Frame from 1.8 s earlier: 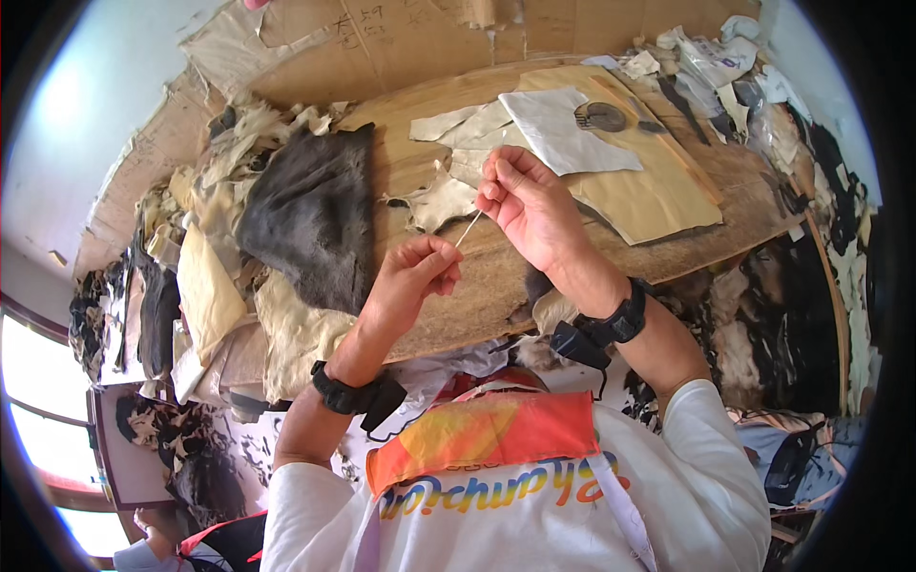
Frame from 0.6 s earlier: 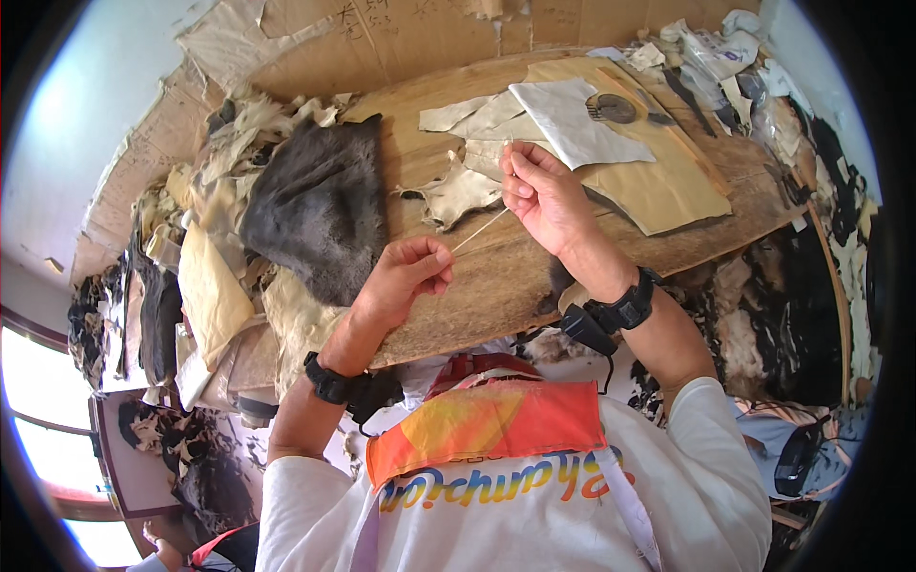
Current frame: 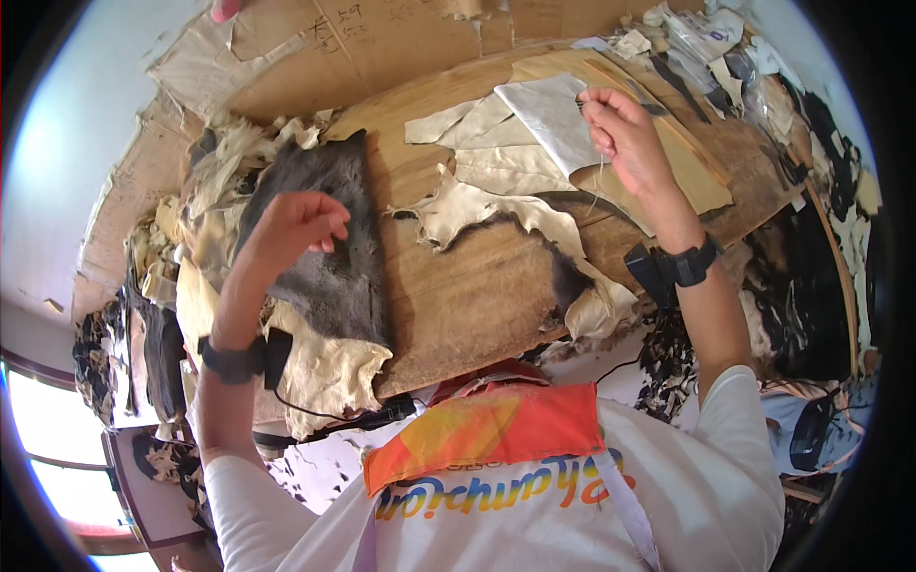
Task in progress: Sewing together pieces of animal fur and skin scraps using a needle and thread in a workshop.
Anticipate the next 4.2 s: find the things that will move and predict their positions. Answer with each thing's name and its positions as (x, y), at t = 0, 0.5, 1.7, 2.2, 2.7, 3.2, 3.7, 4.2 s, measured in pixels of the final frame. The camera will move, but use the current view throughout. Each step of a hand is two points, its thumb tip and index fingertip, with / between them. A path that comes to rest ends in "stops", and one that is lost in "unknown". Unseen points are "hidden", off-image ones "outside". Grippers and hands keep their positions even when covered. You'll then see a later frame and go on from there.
needle with short white thread: (598, 174) (475, 188) (475, 194) (474, 192) (483, 183) (481, 183) (483, 185) (475, 191)
irregular cream hide scrap with dark fur edge: (501, 209) (487, 212) (481, 228) (480, 225) (494, 225) stops
left hand: (339, 218)/(344, 222) (456, 192)/(461, 180) (464, 192)/(466, 188) stops
right hand: (591, 108)/(584, 101) (481, 183)/(487, 184) (479, 201)/(485, 197) (479, 197)/(484, 194) (492, 184)/(488, 183) (489, 186)/(494, 184) (496, 187)/(492, 187) (478, 193)/(491, 177)

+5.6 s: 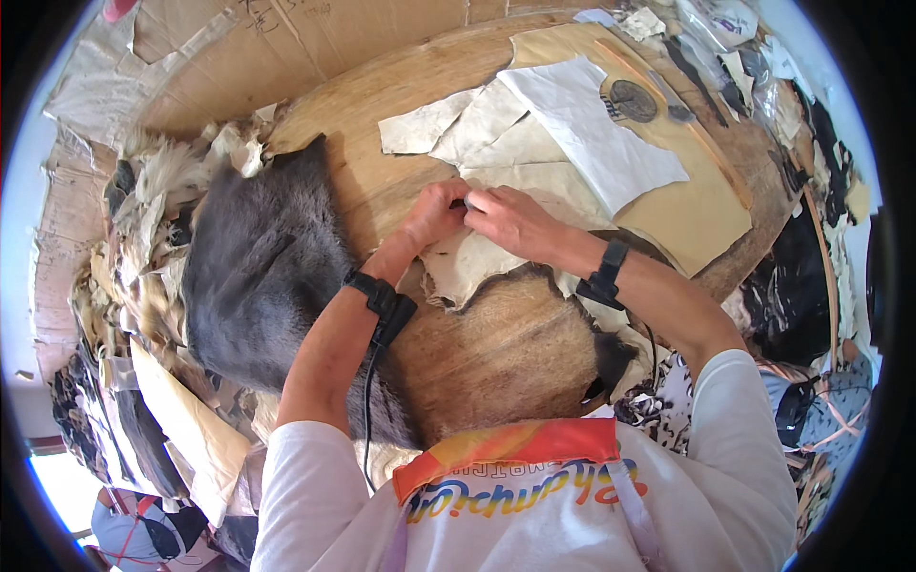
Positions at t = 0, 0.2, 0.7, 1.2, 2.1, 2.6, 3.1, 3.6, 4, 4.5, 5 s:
needle with short white thread: hidden hidden (469, 216) (462, 245) (492, 214) (493, 214) (483, 220) (480, 219) (484, 214) (489, 207) (495, 200)
irregular cream hide scrap with dark fur edge: (484, 257) (487, 256) (464, 278) (493, 239) (504, 256) (504, 256) (498, 258) (489, 260) (485, 256) (494, 256) (505, 254)
right hand: (482, 223)/(481, 215) (481, 225)/(487, 222) (474, 254)/(470, 252) (468, 274)/(468, 270) (506, 214)/(511, 211) (508, 214)/(506, 212) (490, 225)/(503, 202) (492, 223)/(492, 199) (489, 215)/(485, 198) (479, 222)/(484, 219) (489, 166)/(489, 171)

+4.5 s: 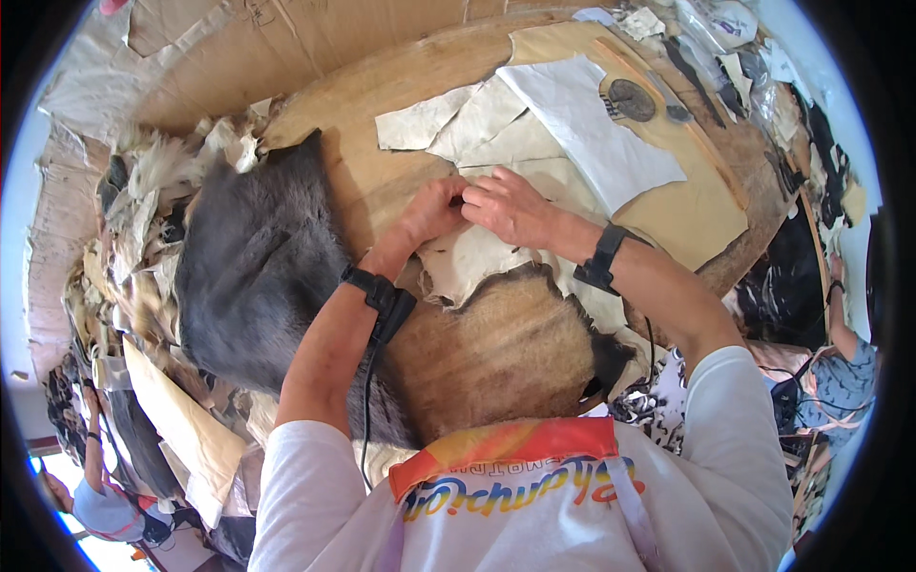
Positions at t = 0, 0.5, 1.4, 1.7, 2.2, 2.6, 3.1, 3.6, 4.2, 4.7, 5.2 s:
needle with short white thread: (486, 206) (492, 199) (492, 204) (492, 206) (492, 206) (482, 218) (477, 214) (488, 209) (502, 202) (493, 214) (548, 189)
irregular cream hide scrap with dark fur edge: (490, 255) (501, 253) (502, 254) (501, 255) (501, 254) (496, 258) (489, 262) (488, 259) (504, 254) (504, 254) (527, 250)
left hand: (469, 213)/(471, 202) (472, 216)/(475, 209) (470, 217)/(473, 211) (468, 218)/(473, 211) (469, 217)/(473, 211) (470, 216)/(475, 211) (473, 213)/(477, 206) (469, 215)/(473, 203) (472, 218)/(476, 209) (481, 225)/(483, 218) (475, 223)/(475, 215)
right hand: (475, 220)/(480, 217) (485, 164)/(486, 169) (508, 208)/(513, 205) (510, 209)/(514, 207) (508, 211)/(513, 207) (490, 222)/(504, 195) (489, 216)/(487, 195) (480, 228)/(486, 223) (486, 186)/(489, 193) (492, 201)/(498, 203) (539, 166)/(536, 175)

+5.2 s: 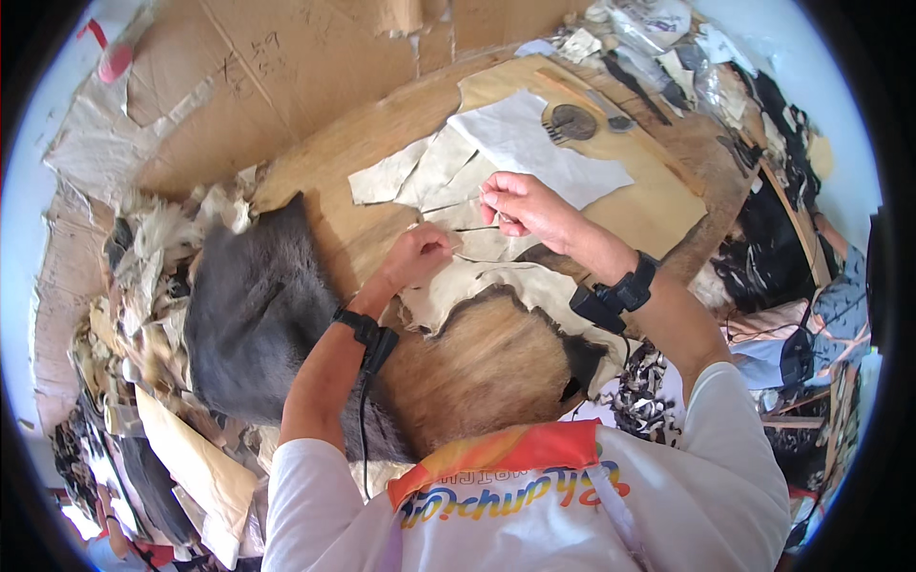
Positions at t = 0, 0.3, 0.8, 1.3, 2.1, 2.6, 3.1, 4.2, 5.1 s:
needle with short white thread: (495, 214) (543, 244) (625, 287) (747, 362) (789, 340) (789, 303) (802, 269) (758, 258) (681, 239)
irregular cream hide scrap with dark fur edge: (495, 275) (509, 271) (561, 302) stops
long white thread from spool: hidden hidden hidden hidden hidden hidden hidden (758, 265) (695, 217)
left hand: (445, 257)/(444, 250) (442, 258)/(450, 241) (482, 257)/(485, 232) (745, 357)/(743, 345) (783, 339)/(778, 344) (780, 306)/(779, 305) (775, 278)/(773, 270) (752, 265)/(752, 266) (680, 240)/(683, 243)
right hand: (484, 197)/(483, 205) (532, 208)/(528, 218) (638, 258)/(626, 256) (763, 347)/(757, 340) (802, 326)/(798, 327) (798, 290)/(799, 289) (805, 260)/(804, 258) (766, 271)/(763, 270) (696, 190)/(699, 187)

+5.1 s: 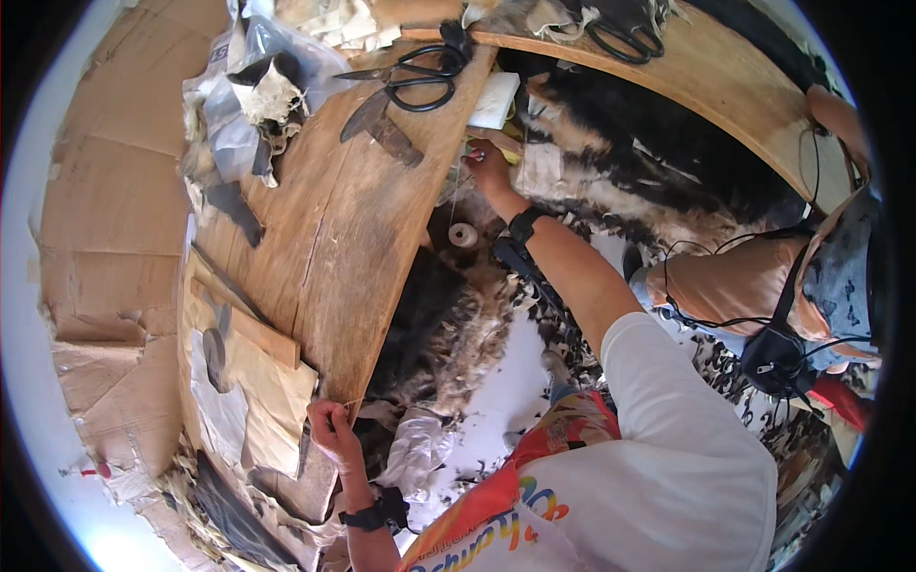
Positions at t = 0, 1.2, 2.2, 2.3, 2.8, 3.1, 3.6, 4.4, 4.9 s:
needle with short white thread: (338, 405) (331, 405) (537, 417) (531, 449) outside outside outside outside outside
long white thread from spool: (418, 272) (439, 308) (513, 366) (517, 396) (498, 548) outside outside outside outside
left hand: (337, 408)/(338, 412) (329, 405)/(331, 411) (530, 420)/(539, 420) (533, 461)/(534, 466) outside outside outside outside outside
right hand: (460, 159)/(467, 143) (513, 235)/(515, 240) (544, 453)/(537, 447) (556, 474)/(547, 462) (525, 539)/(521, 534) (556, 465)/(542, 460) (485, 266)/(470, 291) outside outside

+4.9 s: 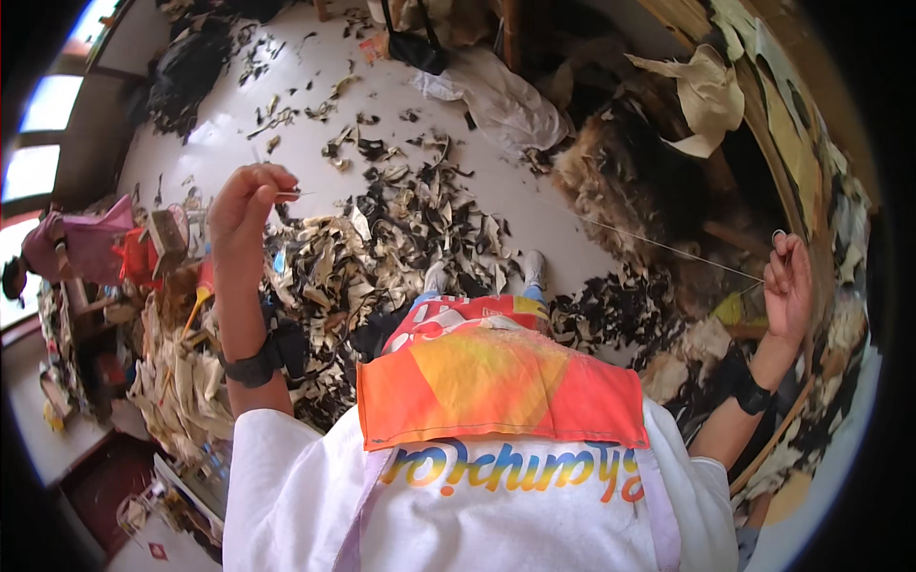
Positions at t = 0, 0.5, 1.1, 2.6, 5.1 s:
needle with short white thread: (286, 193) (286, 342) (387, 435) (275, 328) (187, 135)
long white thread from spool: (623, 233) (689, 204) (604, 300) (520, 96) outside
left hand: (267, 185)/(275, 192) (262, 366)/(267, 343) (365, 443)/(369, 437) (251, 337)/(266, 338) (173, 133)/(181, 148)
right hand: (800, 245)/(788, 244) (770, 155)/(760, 158) (724, 173)/(709, 176) (628, 26)/(620, 32) unknown

